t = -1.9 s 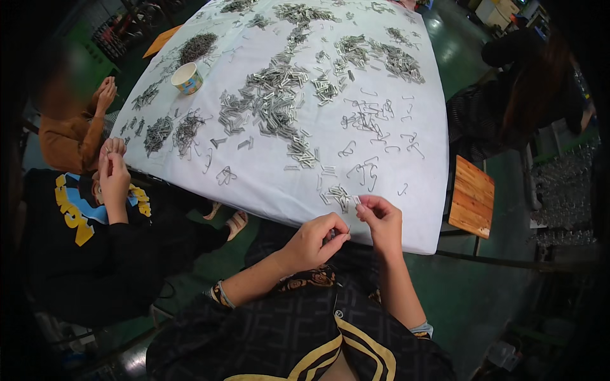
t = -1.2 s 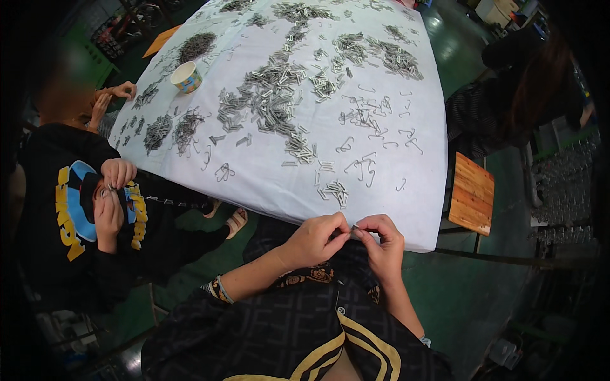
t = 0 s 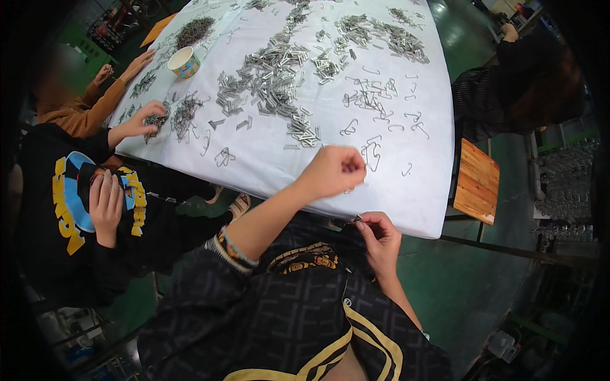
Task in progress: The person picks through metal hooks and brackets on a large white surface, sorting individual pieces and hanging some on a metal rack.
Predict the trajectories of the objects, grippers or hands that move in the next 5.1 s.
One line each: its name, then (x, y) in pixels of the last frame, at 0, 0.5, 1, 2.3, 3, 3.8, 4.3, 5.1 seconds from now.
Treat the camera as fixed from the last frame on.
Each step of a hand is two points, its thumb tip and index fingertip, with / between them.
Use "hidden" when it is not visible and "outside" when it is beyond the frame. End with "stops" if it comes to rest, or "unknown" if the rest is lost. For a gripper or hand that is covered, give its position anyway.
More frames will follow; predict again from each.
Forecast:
bent wire hook: (363, 177) (352, 204) hidden hidden hidden hidden hidden hidden
bent wire hook: (374, 150) (374, 150) (374, 150) (374, 150) (374, 150) (359, 162) (356, 203) hidden
small flat metal bracket: hidden hidden (351, 182) (360, 204) hidden hidden hidden hidden
left hand: (360, 176)/(360, 175) (346, 210)/(348, 205) (342, 219)/(345, 213) (353, 217)/(352, 211) (359, 155)/(356, 153) (359, 164)/(358, 162) (350, 211)/(350, 207) (337, 220)/(342, 216)
right hand: (358, 223)/(360, 221) (354, 221)/(356, 218) (352, 186)/(354, 179) (363, 209)/(362, 204) (359, 218)/(360, 216) (358, 217)/(359, 215) (357, 217)/(360, 214) (342, 172)/(342, 167)

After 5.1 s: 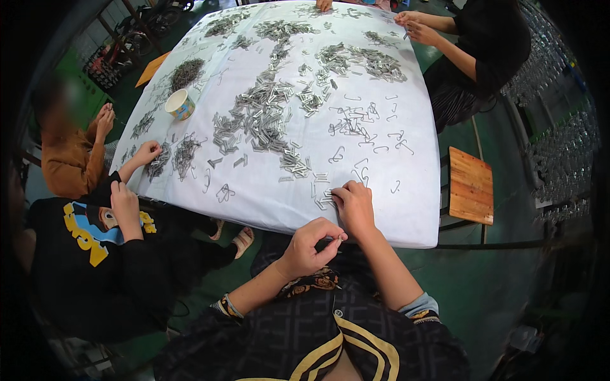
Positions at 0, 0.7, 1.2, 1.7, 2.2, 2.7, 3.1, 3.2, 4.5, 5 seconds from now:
chain of linked metal hooks and brackets: (337, 242) (350, 229) (350, 231) (348, 239) (346, 243) (348, 242) (348, 234) (349, 235) (345, 235) (351, 231)
bent wire hook: (356, 174) (356, 174) (356, 174) (356, 174) (354, 193) (350, 211) (342, 222) (344, 224) hidden hidden
small flat metal bracket: (331, 195) (353, 217) (353, 223) hidden hidden hidden hidden hidden hidden hidden
left hand: (334, 241)/(338, 237) (348, 232)/(348, 230) (348, 236)/(344, 232) (340, 212)/(341, 206) (357, 184)/(354, 183) (350, 206)/(350, 206) (343, 232)/(340, 229) (343, 232)/(342, 230) (345, 239)/(346, 234) (349, 238)/(345, 233)
right hand: (336, 197)/(335, 193) (358, 216)/(355, 217) (357, 227)/(355, 224) (357, 235)/(357, 234) (356, 244)/(356, 241) (355, 241)/(356, 240) (351, 236)/(352, 234) (352, 237)/(352, 235) (354, 214)/(355, 210) (357, 223)/(357, 218)

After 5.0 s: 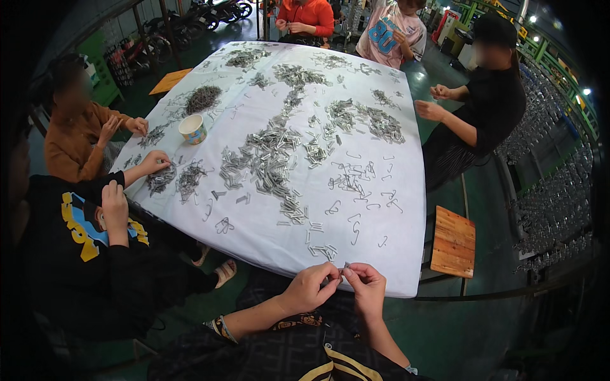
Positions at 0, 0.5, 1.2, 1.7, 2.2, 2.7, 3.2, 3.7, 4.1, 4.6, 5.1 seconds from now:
chain of linked metal hooks and brackets: (339, 276) (338, 274) (331, 287) (329, 287) (332, 285) (336, 281) (326, 288) (326, 288) (335, 279) (339, 280) (337, 285)
bent wire hook: (354, 216) (354, 216) (354, 216) (346, 235) (335, 259) (335, 271) hidden hidden hidden hidden hidden
small flat metal bracket: hidden hidden hidden hidden hidden hidden hidden (337, 246) (344, 270) (344, 273) hidden
left hand: (337, 282)/(334, 278) (335, 282)/(331, 277) (345, 235)/(345, 233) (349, 218)/(348, 218) (334, 264)/(334, 262) (332, 281)/(331, 277) (325, 285)/(329, 281) (326, 288)/(330, 284) (334, 284)/(332, 280) (335, 285)/(333, 281) (350, 246)/(348, 243)
right hand: (345, 270)/(346, 266) (341, 272)/(343, 268) (336, 286)/(339, 283) (333, 286)/(336, 284) (339, 285)/(341, 283) (339, 283)/(342, 281) (341, 262)/(344, 256) (341, 251)/(343, 246) (346, 273)/(346, 270) (347, 276)/(348, 274) (344, 285)/(347, 284)

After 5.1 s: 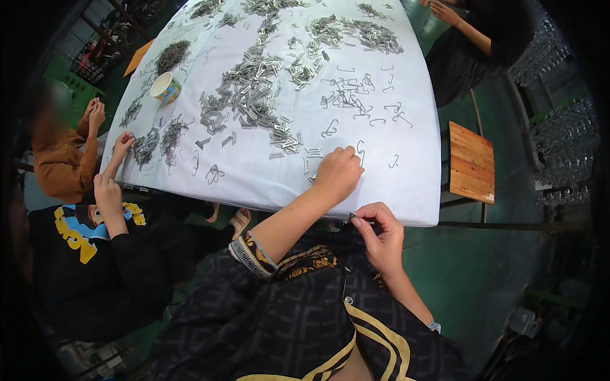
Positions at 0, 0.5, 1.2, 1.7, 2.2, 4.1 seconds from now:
chain of linked metal hooks and brackets: (347, 219) (347, 221) (351, 211) (337, 217) (338, 218) (364, 222)
bent wire hook: (360, 148) (356, 166) (347, 199) hidden hidden hidden
left hand: (358, 171)/(356, 168) (367, 164)/(365, 160) (344, 213)/(343, 209) (330, 219)/(333, 213) (332, 218)/(336, 215) (390, 166)/(389, 164)
right hand: (355, 219)/(358, 217) (356, 221)/(358, 220) (355, 214)/(358, 212) (348, 209)/(351, 206) (345, 185)/(349, 180) (372, 218)/(372, 220)

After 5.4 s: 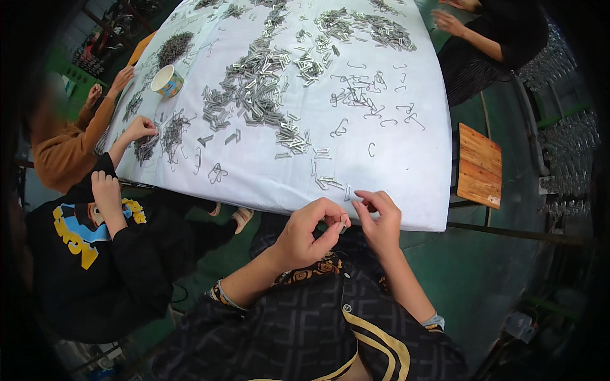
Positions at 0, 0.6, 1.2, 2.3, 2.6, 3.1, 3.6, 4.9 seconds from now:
chain of linked metal hooks and brackets: (343, 227) (345, 228) (355, 214) (354, 229) (356, 227) (359, 218) (358, 224) (359, 310)
bent wire hook: hidden hidden hidden hidden (368, 146) (360, 207) (360, 214) hidden
small flat metal bracket: hidden (347, 183) (358, 204) hidden hidden hidden hidden hidden
left hand: (335, 226)/(339, 219) (338, 226)/(339, 221) (351, 219)/(350, 215) (368, 124)/(368, 121) (367, 141)/(367, 140) (355, 211)/(357, 207) (356, 217)/(358, 211) (394, 278)/(402, 274)
right hand: (355, 204)/(359, 196) (349, 190)/(351, 183) (364, 209)/(363, 203) (365, 226)/(365, 224) (367, 223)/(368, 220) (366, 217)/(368, 215) (365, 222)/(365, 219) (415, 155)/(420, 151)

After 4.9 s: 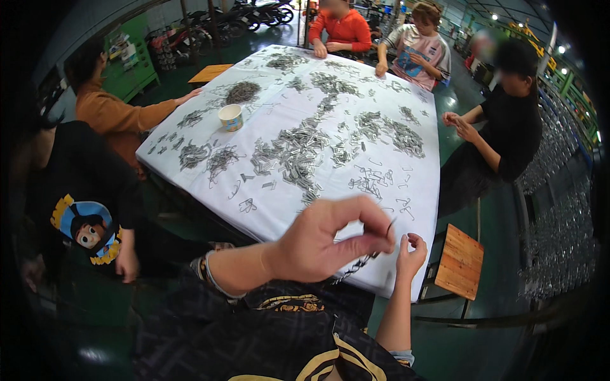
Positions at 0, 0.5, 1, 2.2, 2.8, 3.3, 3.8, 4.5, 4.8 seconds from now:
chain of linked metal hooks and brackets: (357, 266) (296, 152) hidden hidden hidden hidden hidden hidden hidden
right hand: (403, 238)/(408, 236) (392, 227)/(403, 222) (385, 222)/(398, 215) (320, 237)/(312, 212) (324, 236)/(314, 214) (323, 238)/(315, 214) (321, 237)/(312, 215) (290, 241)/(279, 225) (252, 268)/(237, 252)

